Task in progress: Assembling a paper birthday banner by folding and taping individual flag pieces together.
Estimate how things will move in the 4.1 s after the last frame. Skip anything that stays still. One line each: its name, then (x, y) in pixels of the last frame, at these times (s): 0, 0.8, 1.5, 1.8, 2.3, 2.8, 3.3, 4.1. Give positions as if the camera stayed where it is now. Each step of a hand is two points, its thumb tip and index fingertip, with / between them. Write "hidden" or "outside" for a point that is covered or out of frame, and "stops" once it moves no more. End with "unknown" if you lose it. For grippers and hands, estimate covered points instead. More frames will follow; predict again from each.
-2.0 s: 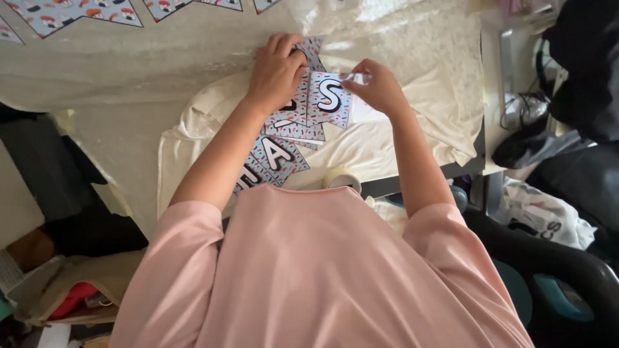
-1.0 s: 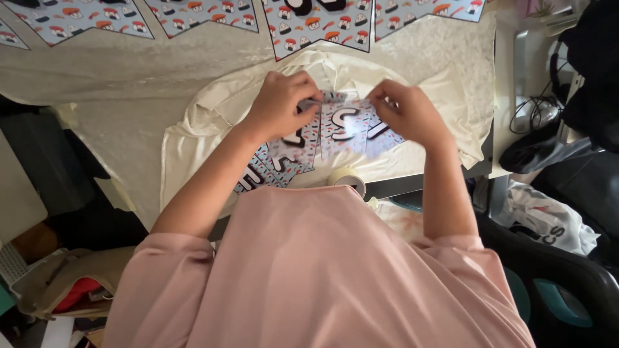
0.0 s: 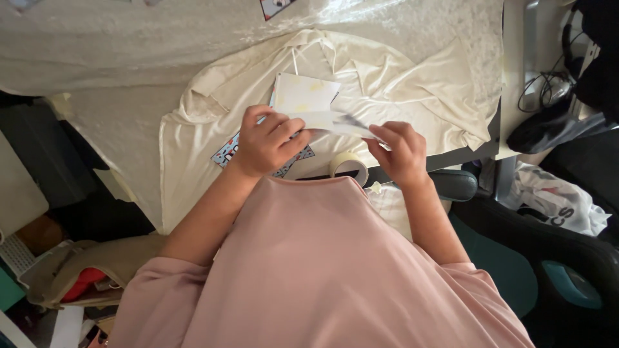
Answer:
paper letter flag banner on white ribbon: (308, 118) (309, 119) (309, 119) (314, 132) (304, 127) (316, 125) (311, 120) (314, 116)
left hand: (304, 129)/(305, 135) (300, 123)/(299, 131) (302, 125)/(303, 129) (310, 124)/(303, 123) (309, 93)/(316, 78) (309, 90)/(311, 83) (301, 81)/(306, 76) (312, 75)/(315, 73)
right hand: (368, 135)/(374, 127) (368, 138)/(366, 139) (376, 129)/(385, 132) (376, 127)/(384, 109) (390, 114)/(388, 106) (397, 93)/(394, 93) (400, 91)/(399, 89) (402, 108)/(408, 106)

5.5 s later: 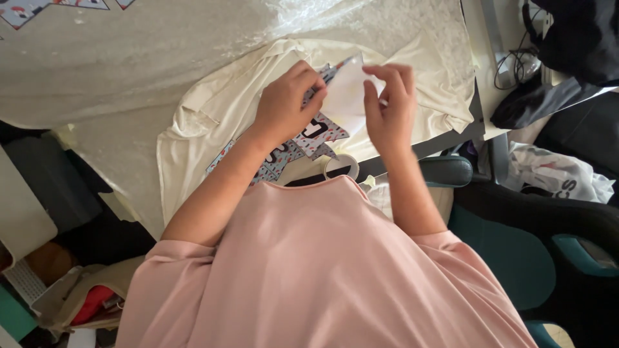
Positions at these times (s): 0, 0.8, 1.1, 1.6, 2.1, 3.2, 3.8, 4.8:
paper letter flag banner on white ribbon: (314, 126) (309, 131) (309, 133) (306, 140) (304, 146) (311, 122) (321, 116) (324, 117)
left hand: (325, 93)/(319, 90) (325, 102)/(317, 99) (324, 105)/(317, 102) (326, 116)/(319, 110) (319, 118)/(316, 117) (321, 96)/(316, 97) (327, 102)/(323, 105) (329, 98)/(319, 109)
right hand: (368, 84)/(366, 71) (348, 95)/(345, 91) (340, 104)/(331, 98) (325, 118)/(333, 109) (321, 125)/(331, 109) (329, 122)/(319, 119) (329, 120)/(329, 126) (330, 121)/(336, 139)

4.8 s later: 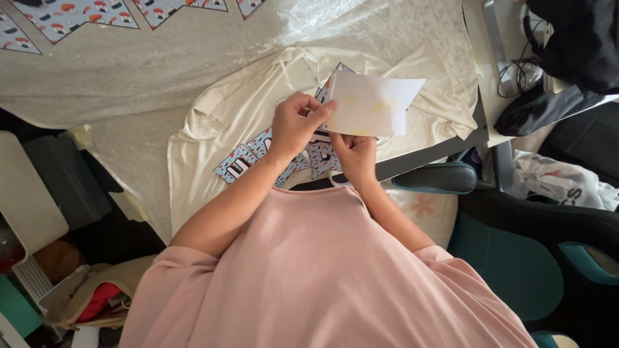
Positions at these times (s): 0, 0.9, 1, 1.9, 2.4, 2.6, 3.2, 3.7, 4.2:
paper letter flag banner on white ribbon: (327, 124) (324, 118) (324, 118) (322, 119) (314, 131) (317, 141) (314, 149) (315, 152) (311, 144)
left hand: (332, 106)/(322, 117) (325, 106)/(325, 105) (326, 108)/(325, 107) (309, 100)/(307, 103) (306, 107)/(300, 105) (320, 122)/(313, 115) (317, 131)/(326, 112) (315, 137)/(319, 125) (316, 126)/(333, 106)
right hand: (332, 128)/(339, 146) (336, 131)/(342, 128) (335, 128)/(341, 126) (328, 152)/(330, 153) (379, 167)/(380, 154) (379, 111)/(386, 93) (363, 94)/(366, 101) (366, 95)/(374, 108) (369, 111)/(369, 110)

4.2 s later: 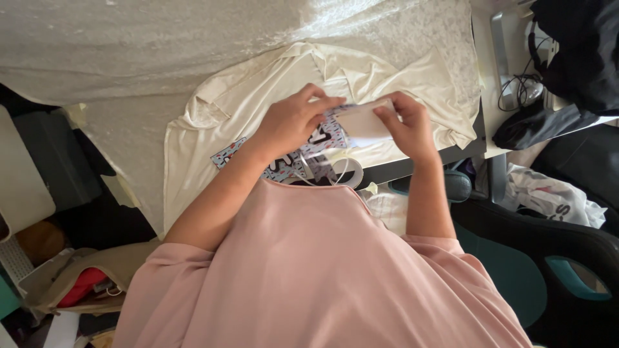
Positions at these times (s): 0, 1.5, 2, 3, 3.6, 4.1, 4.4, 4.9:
paper letter flag banner on white ribbon: (317, 137) (329, 147) (325, 147) (315, 138) (316, 148) (315, 149) (316, 152) (313, 155)
left hand: (325, 119)/(344, 101) (359, 134)/(357, 128) (352, 129)/(344, 124) (334, 145)/(333, 138) (335, 133)/(334, 128) (335, 133)/(328, 134) (344, 138)/(339, 134) (332, 146)/(335, 126)
right hand: (377, 109)/(378, 108) (385, 101)/(374, 99) (370, 108)/(360, 109) (389, 129)/(386, 129) (407, 118)/(409, 123) (449, 94)/(469, 87) (359, 136)/(360, 125) (364, 134)/(362, 132)

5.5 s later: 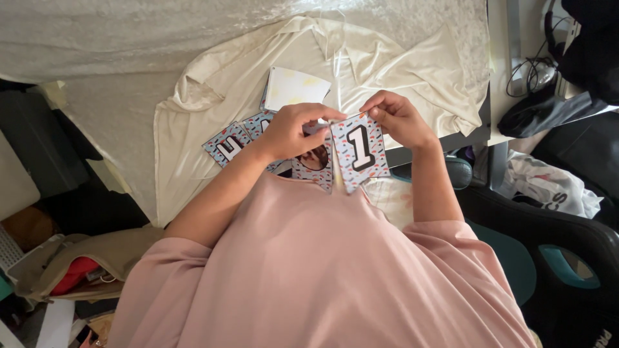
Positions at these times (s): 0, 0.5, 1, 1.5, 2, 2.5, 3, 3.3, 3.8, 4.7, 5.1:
paper letter flag banner on white ribbon: (314, 140) (317, 139) (313, 136) (312, 119) (292, 121) (312, 107) (318, 100) (300, 114) (293, 120) (317, 136) (322, 146)
left hand: (326, 132)/(343, 117) (329, 128)/(339, 112) (319, 127)/(321, 114) (316, 120)/(315, 112) (350, 132)/(362, 107) (338, 117)/(331, 76) (331, 117)/(342, 101) (343, 126)/(352, 112) (348, 134)/(353, 124) (333, 158)/(339, 156) (331, 145)/(325, 142)
right hand: (368, 111)/(364, 110) (364, 106)/(357, 106) (364, 114)/(364, 104) (378, 104)/(390, 104) (360, 119)/(372, 123) (379, 109)/(390, 113) (407, 98)/(414, 105) (371, 106)/(382, 106) (358, 125)/(364, 106) (397, 149)/(399, 158) (396, 150)/(401, 158)

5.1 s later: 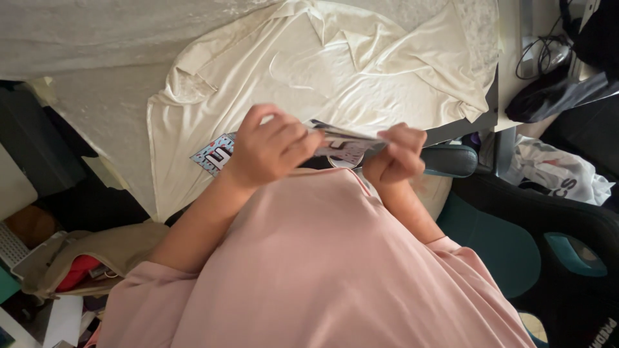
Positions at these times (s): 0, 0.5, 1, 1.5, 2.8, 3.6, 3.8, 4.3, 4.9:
paper letter flag banner on white ribbon: (314, 140) (317, 143) (317, 142) (318, 129) (289, 123) (300, 124) stops
left hand: (323, 139)/(317, 136) (315, 124)/(306, 120) (317, 120)/(307, 115) (306, 112)/(300, 106) (313, 101)/(308, 100) (320, 108)/(323, 100) (319, 102)/(313, 96) (309, 92)/(301, 87) (284, 115)/(291, 103)
right hand: (392, 141)/(396, 150) (384, 112)/(371, 102) (361, 119)/(362, 101) (373, 99)/(382, 79) (329, 94)/(330, 72) (347, 92)/(347, 79) (345, 89)/(341, 79) (344, 93)/(338, 75) (355, 85)/(348, 68)

